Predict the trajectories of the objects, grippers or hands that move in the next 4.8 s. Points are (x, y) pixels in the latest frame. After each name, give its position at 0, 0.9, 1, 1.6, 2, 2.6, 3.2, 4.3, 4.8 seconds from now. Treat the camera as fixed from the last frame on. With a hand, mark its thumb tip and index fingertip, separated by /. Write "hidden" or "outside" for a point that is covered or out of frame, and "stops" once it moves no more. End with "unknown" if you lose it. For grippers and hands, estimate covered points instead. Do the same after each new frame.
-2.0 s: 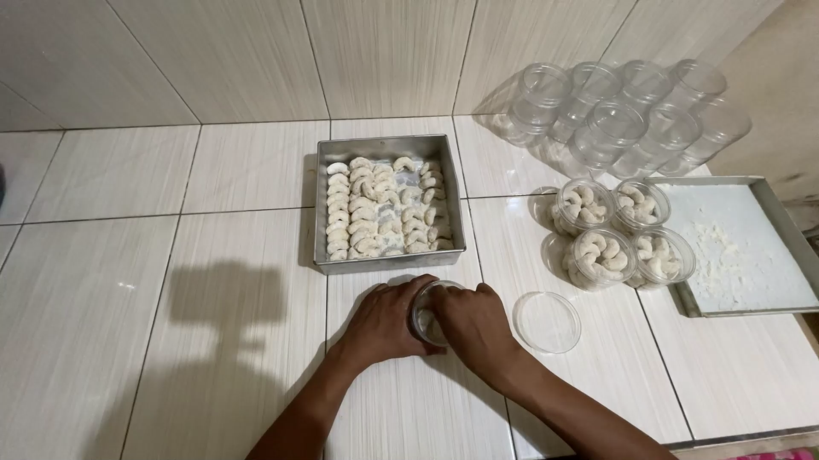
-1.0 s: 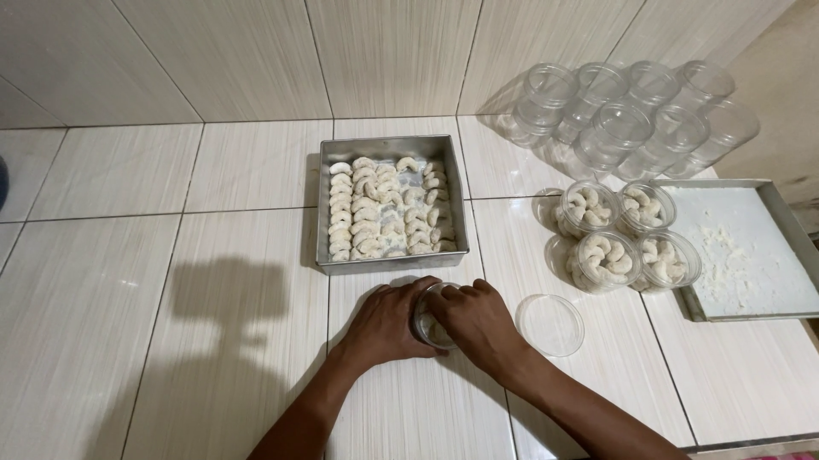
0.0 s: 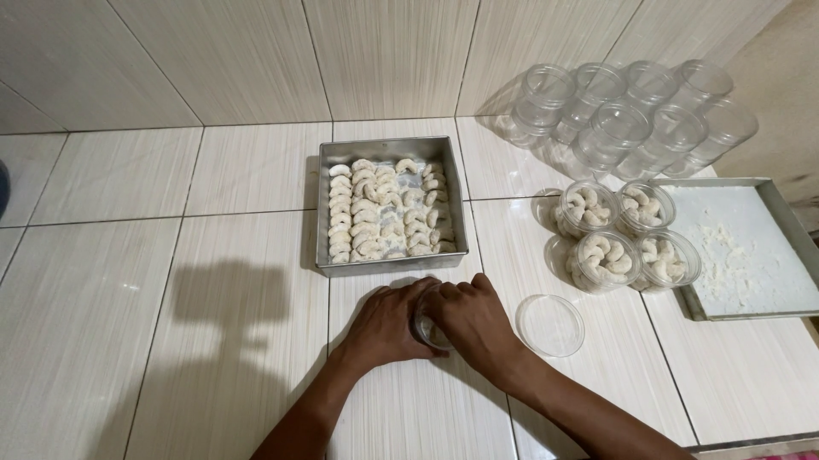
right hand: (444, 313)/(440, 312) (472, 325)/(466, 331) (472, 326)/(473, 337) (459, 322)/(456, 321) (462, 317)/(455, 320) (451, 333)/(440, 313) (455, 339)/(446, 323) (450, 340)/(452, 328) (457, 337)/(451, 326)

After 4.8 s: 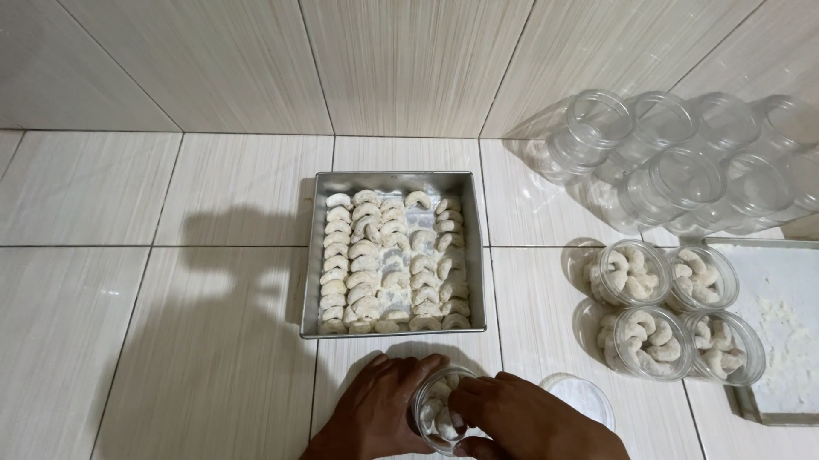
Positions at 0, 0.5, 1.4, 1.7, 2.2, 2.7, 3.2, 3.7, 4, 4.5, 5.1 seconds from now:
sugar-dusted crescent cookie: (453, 289) (453, 289) hidden hidden hidden hidden (444, 287) (454, 288) (447, 268) (469, 371) hidden
right hand: (470, 449)/(463, 431) (473, 413)/(459, 395) (455, 256)/(445, 260) (446, 268)/(446, 254) (467, 254)/(461, 265) (463, 267)/(456, 275) (455, 286)/(456, 288) (458, 298)/(432, 274) (444, 288)/(450, 274) (470, 389)/(476, 372) (462, 392)/(466, 394)

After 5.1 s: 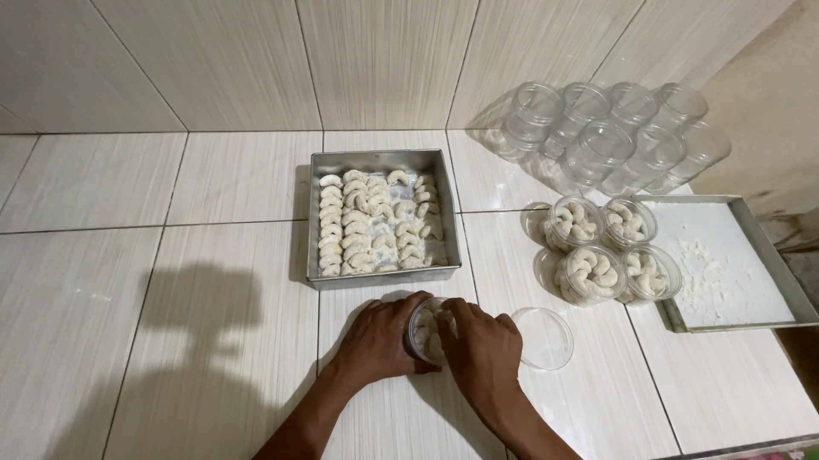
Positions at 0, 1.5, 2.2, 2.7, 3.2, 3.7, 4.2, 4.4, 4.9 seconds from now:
right hand: (446, 315)/(450, 317) (453, 335)/(450, 323) (452, 333)/(439, 324) (451, 317)/(451, 317) (447, 318)/(449, 321) (461, 322)/(462, 315) (448, 322)/(435, 306) (450, 320)/(441, 310) (450, 321)/(447, 309)

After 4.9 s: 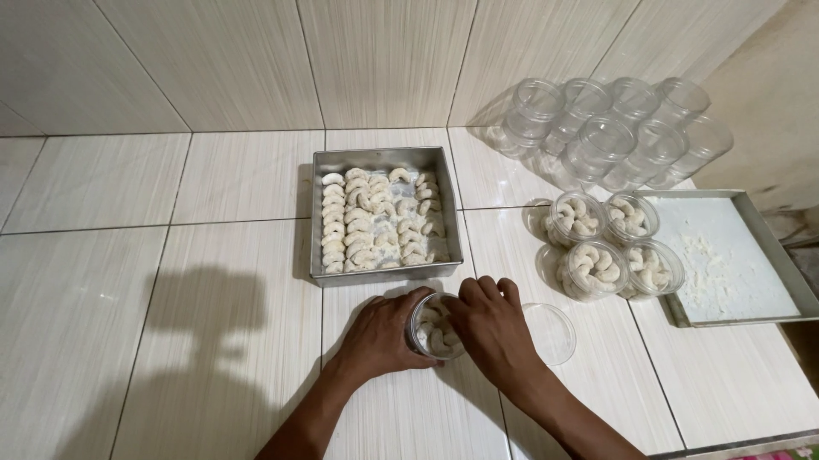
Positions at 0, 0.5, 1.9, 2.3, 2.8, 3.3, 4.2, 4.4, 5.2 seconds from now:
right hand: (451, 316)/(447, 305) (449, 321)/(457, 322) (458, 321)/(458, 311) (471, 310)/(478, 307) (470, 330)/(463, 325) (470, 339)/(456, 335) (455, 330)/(448, 309) (469, 329)/(453, 303) (453, 312)/(449, 314)

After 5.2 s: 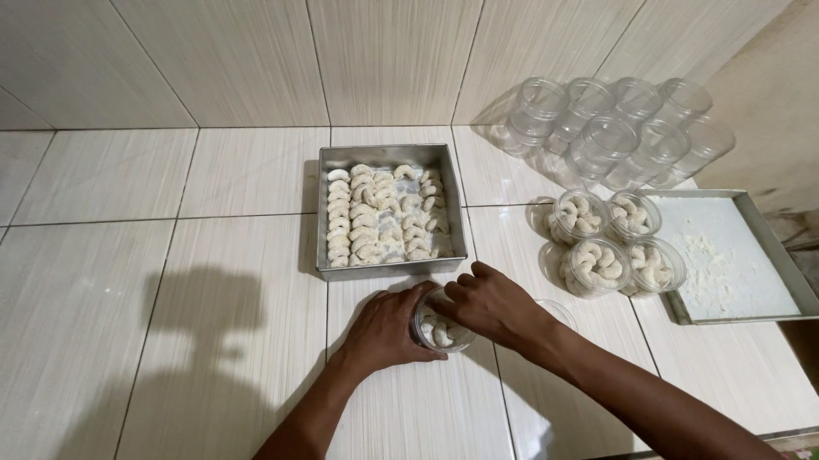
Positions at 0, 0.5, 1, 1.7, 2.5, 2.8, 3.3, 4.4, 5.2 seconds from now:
right hand: (456, 307)/(452, 308) (460, 303)/(455, 306) (456, 310)/(457, 298) (477, 293)/(474, 268) (471, 290)/(472, 272) (461, 292)/(468, 273) stops

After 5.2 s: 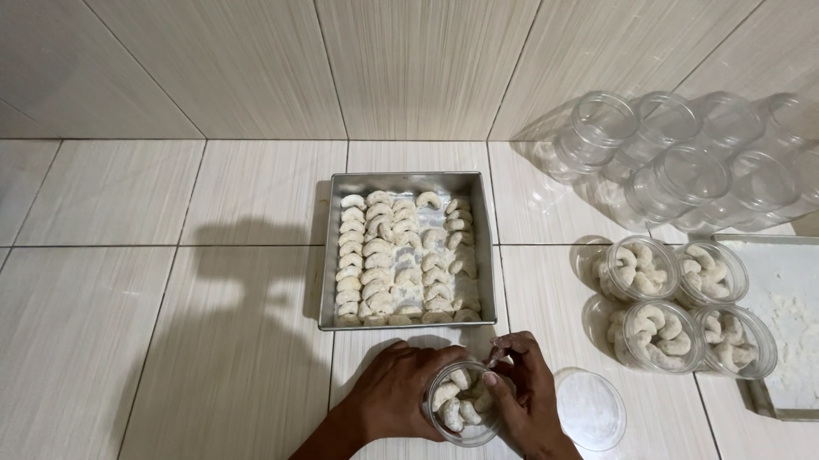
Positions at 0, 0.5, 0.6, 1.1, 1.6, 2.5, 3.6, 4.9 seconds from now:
right hand: (488, 370)/(495, 350) (486, 370)/(496, 351) (487, 371)/(497, 350) (487, 370)/(494, 347) (488, 370)/(496, 348) (392, 307)/(358, 296) (403, 266)/(392, 249) (400, 240)/(385, 218)

